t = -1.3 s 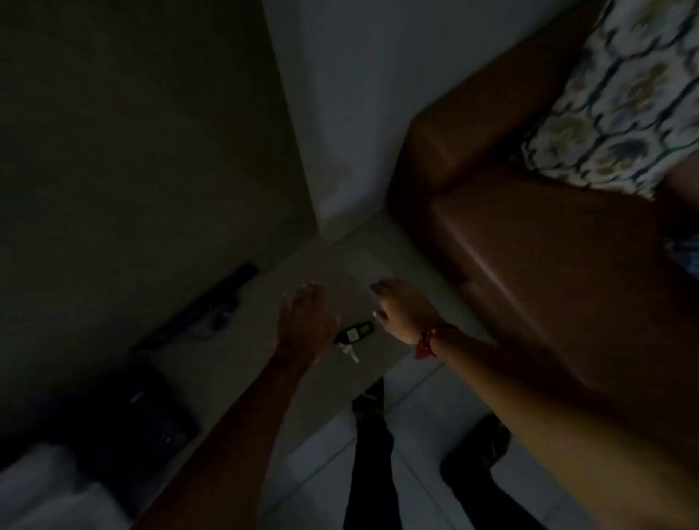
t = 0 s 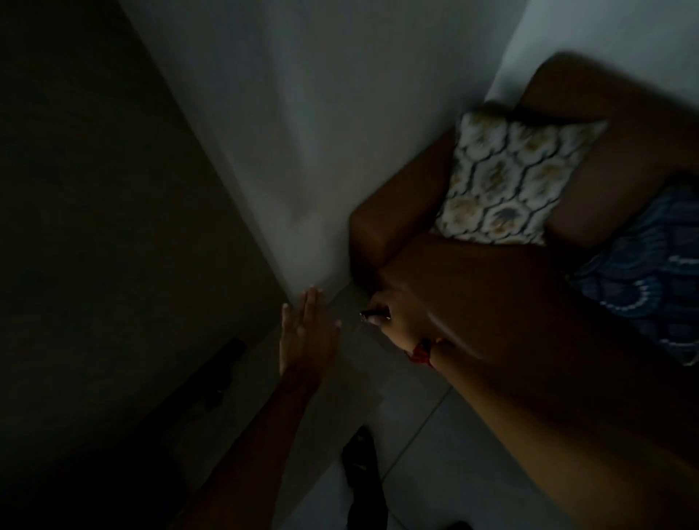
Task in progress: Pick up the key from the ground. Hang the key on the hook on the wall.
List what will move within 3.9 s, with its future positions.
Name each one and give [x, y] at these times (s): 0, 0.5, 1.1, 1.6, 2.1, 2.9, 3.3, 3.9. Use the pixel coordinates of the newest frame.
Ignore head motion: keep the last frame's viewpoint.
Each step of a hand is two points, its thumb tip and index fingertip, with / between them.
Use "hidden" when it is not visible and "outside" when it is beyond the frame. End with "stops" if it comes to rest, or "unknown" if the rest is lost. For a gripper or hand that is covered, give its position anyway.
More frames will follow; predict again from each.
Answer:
left hand: [342, 314]/[322, 284] outside unknown
right hand: [377, 311]/[377, 306] outside unknown

